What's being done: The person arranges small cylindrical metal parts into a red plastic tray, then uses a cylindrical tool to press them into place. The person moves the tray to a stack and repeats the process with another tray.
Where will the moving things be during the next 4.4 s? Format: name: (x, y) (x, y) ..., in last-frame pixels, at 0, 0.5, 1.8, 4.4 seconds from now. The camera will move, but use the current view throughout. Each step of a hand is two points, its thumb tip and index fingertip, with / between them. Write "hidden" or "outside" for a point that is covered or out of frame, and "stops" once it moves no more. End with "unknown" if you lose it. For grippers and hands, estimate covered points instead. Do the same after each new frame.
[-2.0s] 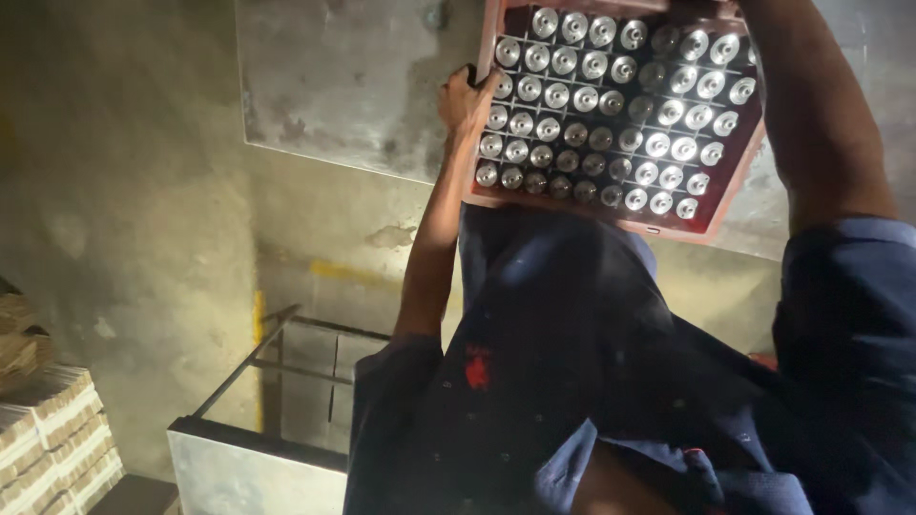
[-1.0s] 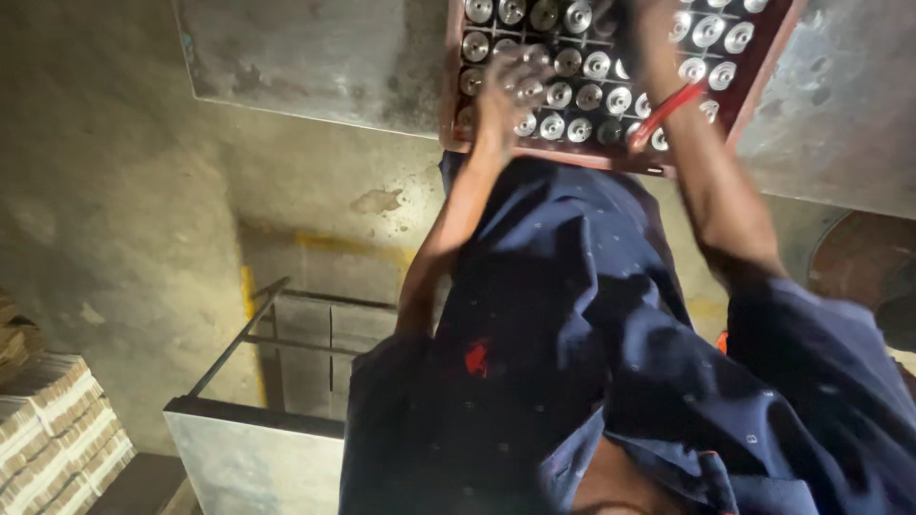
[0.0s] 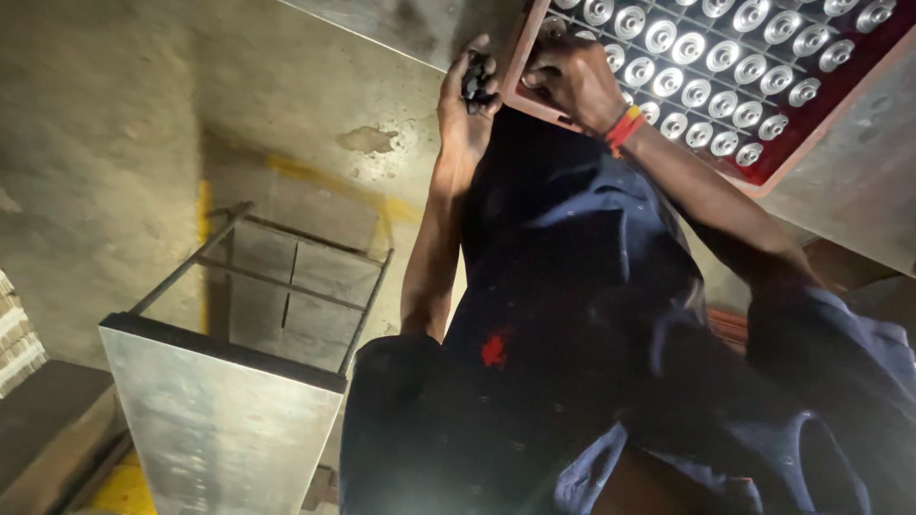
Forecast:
handful of small black rings: (477, 82) (546, 77) (510, 47) (522, 44)
left hand: (461, 54)/(481, 43) (529, 39)/(539, 13) (496, 18)/(520, 15) (512, 2)/outside
right hand: (533, 77)/(535, 66) (542, 64)/(545, 48) outside unknown

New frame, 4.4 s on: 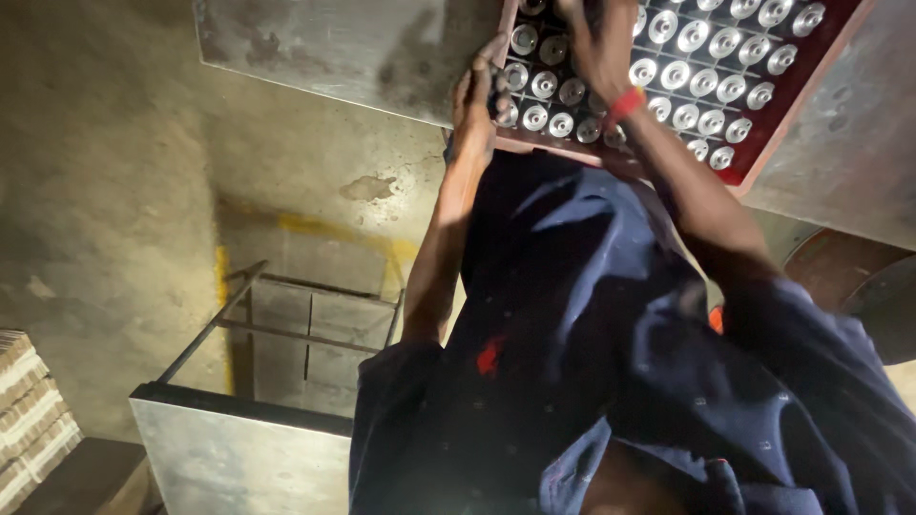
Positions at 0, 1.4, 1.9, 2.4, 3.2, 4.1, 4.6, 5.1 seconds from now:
handful of small black rings: (498, 92) (504, 134) (507, 136) (544, 139) (562, 144) (576, 130) (549, 145) (576, 143)
left hand: (484, 58)/(504, 38) (495, 97)/(521, 109) (501, 106)/(512, 111) (543, 111)/(562, 113) (571, 135)/(578, 110) (571, 131)/(580, 102) (555, 120)/(560, 119) (593, 131)/(593, 110)

